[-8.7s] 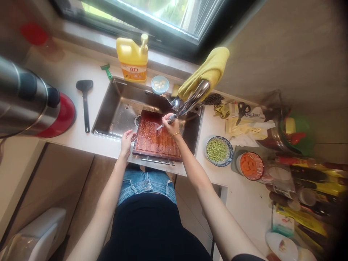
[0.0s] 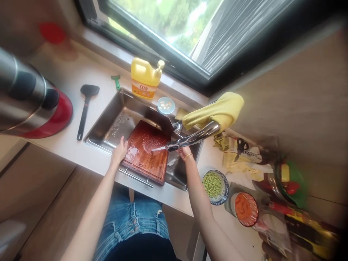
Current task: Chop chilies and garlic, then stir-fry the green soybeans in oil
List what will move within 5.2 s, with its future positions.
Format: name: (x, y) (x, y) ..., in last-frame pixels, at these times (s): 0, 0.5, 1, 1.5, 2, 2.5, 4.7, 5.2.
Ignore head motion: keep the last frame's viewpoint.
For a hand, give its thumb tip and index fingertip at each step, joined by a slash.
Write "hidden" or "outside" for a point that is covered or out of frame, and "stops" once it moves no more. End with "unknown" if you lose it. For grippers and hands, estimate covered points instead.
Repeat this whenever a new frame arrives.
reddish wooden cutting board: (147, 152) (147, 151) (147, 148) (144, 161) (223, 184) (289, 145) (286, 90) (286, 90)
small blue bowl of garlic: (166, 106) (166, 106) (166, 106) (166, 106) (166, 106) (166, 106) (166, 105) (158, 124)
left hand: (127, 141)/(122, 137) (126, 141)/(120, 137) (130, 140)/(126, 132) (126, 137)/(128, 133) (159, 168)/(161, 158) (202, 143)/(207, 148) (165, 110)/(154, 105) (155, 129)/(152, 120)
right hand: (179, 143)/(177, 146) (166, 152)/(167, 150) (130, 177)/(133, 176) (164, 171)/(165, 178) outside unknown

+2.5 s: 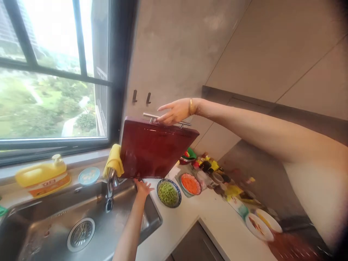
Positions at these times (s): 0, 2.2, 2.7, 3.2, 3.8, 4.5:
reddish wooden cutting board: (153, 149) (140, 129) stops
small blue bowl of garlic: (89, 175) (90, 176) (93, 198) (96, 213) (64, 238) (167, 223)
left hand: (134, 178)/(143, 177) (92, 180)/(77, 186) (92, 207)/(84, 200) (93, 227)/(84, 214) (64, 252)/(53, 234) (164, 224)/(156, 210)
right hand: (167, 120)/(168, 128) (97, 184)/(92, 179) (90, 209)/(85, 203) (91, 216)/(91, 221) (106, 230)/(104, 227) (173, 230)/(171, 222)

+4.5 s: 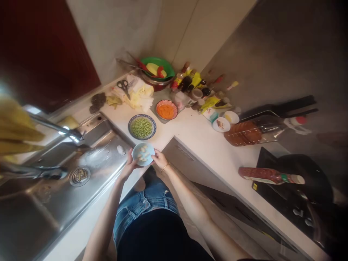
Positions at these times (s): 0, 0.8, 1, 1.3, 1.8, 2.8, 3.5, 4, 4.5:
small blue bowl of garlic: (144, 154) (191, 115) (189, 113) (188, 114) (188, 114) (188, 114) (188, 114) hidden hidden
left hand: (139, 157)/(133, 147) (129, 155)/(126, 153) (121, 168)/(118, 166) (132, 163)/(129, 162) unknown
right hand: (151, 155)/(149, 149) (189, 122)/(189, 121) (194, 119)/(193, 117) (193, 120)/(193, 117) (196, 120)/(195, 121) (90, 170)/(89, 171) unknown

